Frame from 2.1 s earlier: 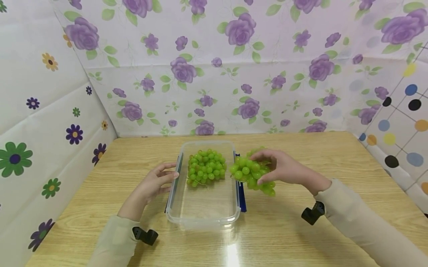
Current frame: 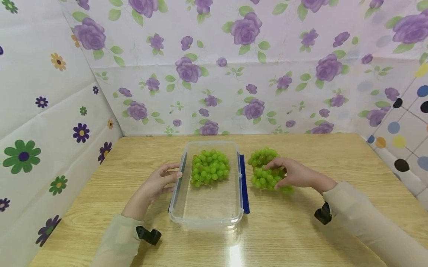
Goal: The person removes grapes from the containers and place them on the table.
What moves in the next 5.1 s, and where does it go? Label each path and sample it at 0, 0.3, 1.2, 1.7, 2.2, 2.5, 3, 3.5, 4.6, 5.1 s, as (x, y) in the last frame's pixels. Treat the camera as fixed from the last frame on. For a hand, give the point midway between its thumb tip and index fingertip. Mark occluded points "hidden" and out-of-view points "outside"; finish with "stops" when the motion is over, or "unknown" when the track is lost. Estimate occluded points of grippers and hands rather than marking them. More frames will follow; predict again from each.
right hand: (265, 177) (263, 179) (263, 177) (263, 174) (262, 168) (260, 167) (252, 164) (244, 163) (223, 167) (218, 170)

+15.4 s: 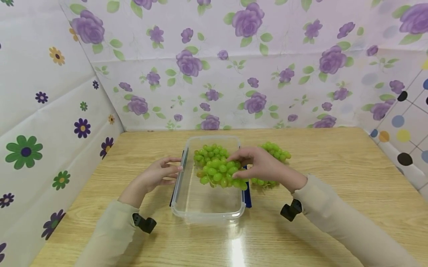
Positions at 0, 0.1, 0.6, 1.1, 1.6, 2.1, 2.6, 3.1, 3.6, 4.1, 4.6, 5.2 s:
large bunch of green grapes: (221, 174) (223, 174) (231, 173) (241, 175) (250, 178) (259, 179) (270, 182) (274, 189) (275, 194) (277, 196) (278, 199) (279, 201)
right hand: (227, 168) (228, 168) (237, 167) (247, 169) (255, 172) (265, 172) (276, 174) (280, 182) (280, 186) (281, 189) (281, 192) (280, 193)

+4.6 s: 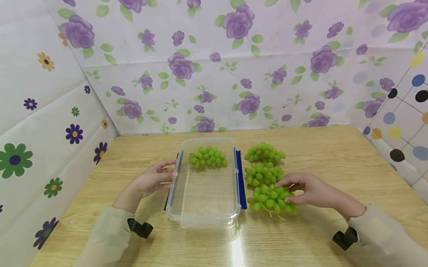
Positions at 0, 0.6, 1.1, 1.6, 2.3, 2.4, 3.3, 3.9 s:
right hand: (276, 192) (275, 193) (276, 194) (277, 196) (274, 194) (274, 193) (271, 187) (266, 180)

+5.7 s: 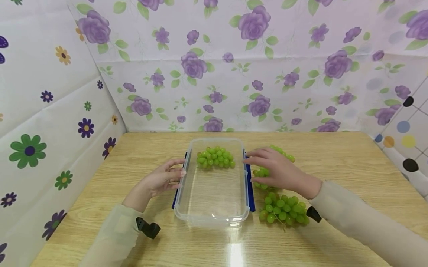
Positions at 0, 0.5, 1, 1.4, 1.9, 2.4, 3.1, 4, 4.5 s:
right hand: (244, 170) (235, 167) (227, 166) (224, 161) (219, 158) (218, 153) (213, 151) (212, 154) (211, 155)

